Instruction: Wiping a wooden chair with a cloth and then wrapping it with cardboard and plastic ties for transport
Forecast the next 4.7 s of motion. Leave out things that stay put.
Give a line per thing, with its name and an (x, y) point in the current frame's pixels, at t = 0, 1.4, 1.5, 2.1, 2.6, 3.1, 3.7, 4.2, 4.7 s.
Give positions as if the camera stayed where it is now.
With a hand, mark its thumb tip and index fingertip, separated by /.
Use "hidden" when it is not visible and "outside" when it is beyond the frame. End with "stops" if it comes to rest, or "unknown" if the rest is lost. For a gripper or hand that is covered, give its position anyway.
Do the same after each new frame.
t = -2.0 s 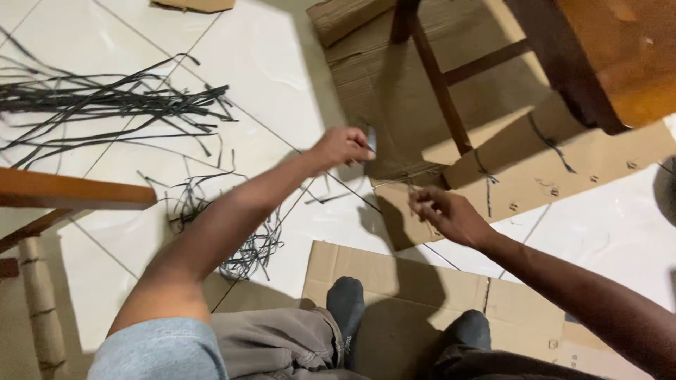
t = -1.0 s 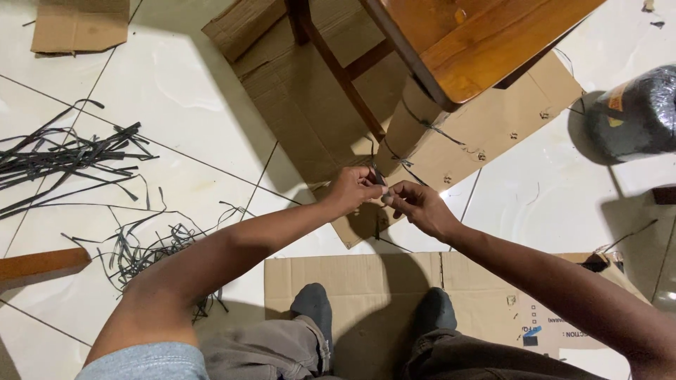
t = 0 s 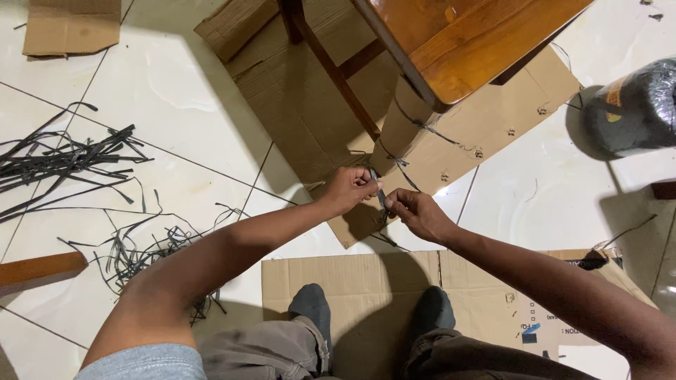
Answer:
black plastic tie strip: (381, 195) (411, 140) (408, 147) (367, 158) (381, 175) (382, 187) (384, 179) (383, 183) (382, 175)
left hand: (380, 185)/(373, 186) (362, 160)/(360, 146) (366, 159)/(363, 147) (370, 153)/(365, 155) (363, 175)/(362, 172) (378, 179)/(371, 177) (378, 188)/(375, 185) (376, 195)/(379, 193) (373, 177)/(373, 183)
right hand: (390, 204)/(389, 212) (442, 138)/(442, 140) (417, 141)/(417, 142) (407, 156)/(402, 148) (413, 177)/(409, 180) (396, 194)/(398, 197) (391, 178)/(396, 184) (385, 177)/(388, 184) (388, 185)/(389, 184)

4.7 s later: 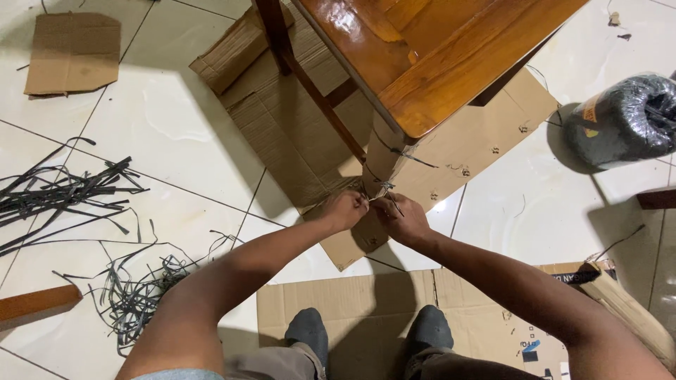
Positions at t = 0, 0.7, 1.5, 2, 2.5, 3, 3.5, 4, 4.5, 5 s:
left hand: (363, 202)/(363, 208) (368, 196)/(363, 200) (364, 199)/(364, 204) (364, 207)/(360, 209) (349, 206)/(345, 208) (353, 191)/(350, 187) (360, 212)/(363, 213) (367, 203)/(366, 197) (378, 191)/(370, 188) (381, 192)/(369, 203)
right hand: (377, 210)/(379, 209) (378, 202)/(380, 205) (378, 208)/(379, 205) (380, 212)/(381, 204) (399, 200)/(399, 198) (400, 205)/(398, 201) (381, 207)/(374, 205) (378, 205)/(379, 202) (382, 201)/(382, 201) (384, 200)/(385, 199)

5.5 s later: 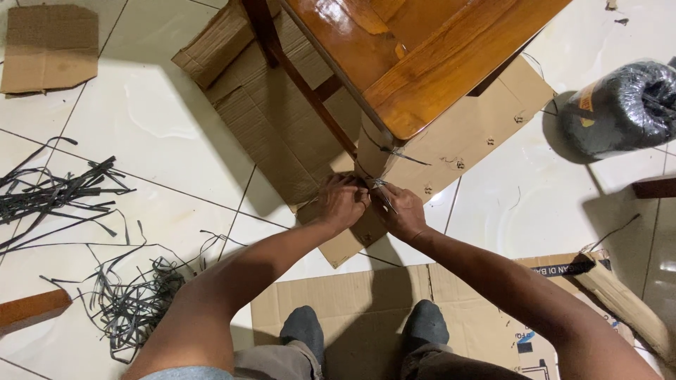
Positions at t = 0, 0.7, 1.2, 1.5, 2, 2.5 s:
left hand: (367, 189)/(361, 198) (364, 191)/(362, 203) (364, 195)/(360, 201) (357, 202)/(355, 199) (362, 189)/(363, 174) (341, 162)/(336, 161)
right hand: (375, 204)/(378, 198) (373, 198)/(373, 197) (373, 200)/(372, 199) (381, 202)/(381, 200) (383, 212)/(384, 208) (399, 182)/(402, 173)

